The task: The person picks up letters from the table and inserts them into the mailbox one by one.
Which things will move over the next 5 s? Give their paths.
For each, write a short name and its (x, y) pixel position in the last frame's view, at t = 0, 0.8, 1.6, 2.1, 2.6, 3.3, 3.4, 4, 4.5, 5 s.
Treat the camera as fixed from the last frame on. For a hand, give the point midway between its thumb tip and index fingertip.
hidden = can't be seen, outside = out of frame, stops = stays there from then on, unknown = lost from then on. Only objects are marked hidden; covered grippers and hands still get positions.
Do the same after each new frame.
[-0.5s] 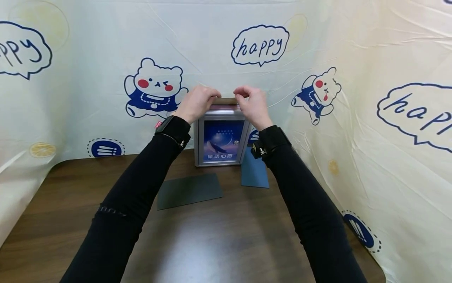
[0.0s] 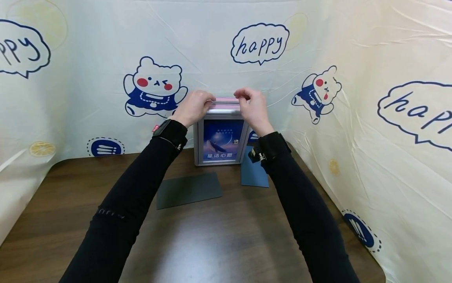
dark gray envelope: (189, 190) (189, 190) (179, 189) (176, 190) (182, 193) (188, 196) (188, 195) (195, 166) (212, 159) (225, 145)
left hand: (212, 101) (178, 123) (161, 192) (156, 194) (156, 193) (156, 192) (157, 191) (169, 161) (194, 170) (213, 174)
right hand: (237, 95) (219, 137) (192, 183) (191, 185) (193, 189) (194, 187) (195, 186) (207, 167) (226, 152) (240, 126)

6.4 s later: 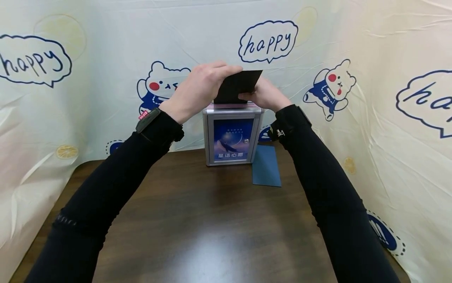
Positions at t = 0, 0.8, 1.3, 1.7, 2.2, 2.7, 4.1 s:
dark gray envelope: (233, 87) (233, 99) hidden hidden hidden hidden hidden
left hand: (232, 72) (224, 90) (228, 104) (246, 121) (254, 150) (249, 177) (251, 182)
right hand: (236, 89) (241, 88) (246, 88) (269, 84) (281, 131) (275, 154) (269, 162)

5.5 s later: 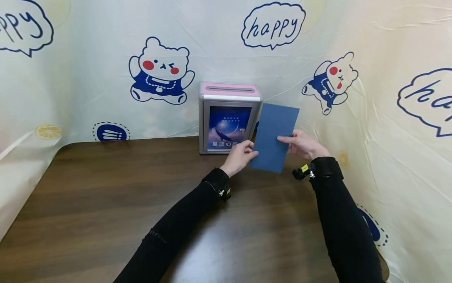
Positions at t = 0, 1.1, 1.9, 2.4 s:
blue envelope: (274, 138) (234, 100) (222, 72) (226, 65)
left hand: (256, 151) (213, 84) (213, 80) (212, 80)
right hand: (275, 137) (249, 112) (236, 61) (235, 52)

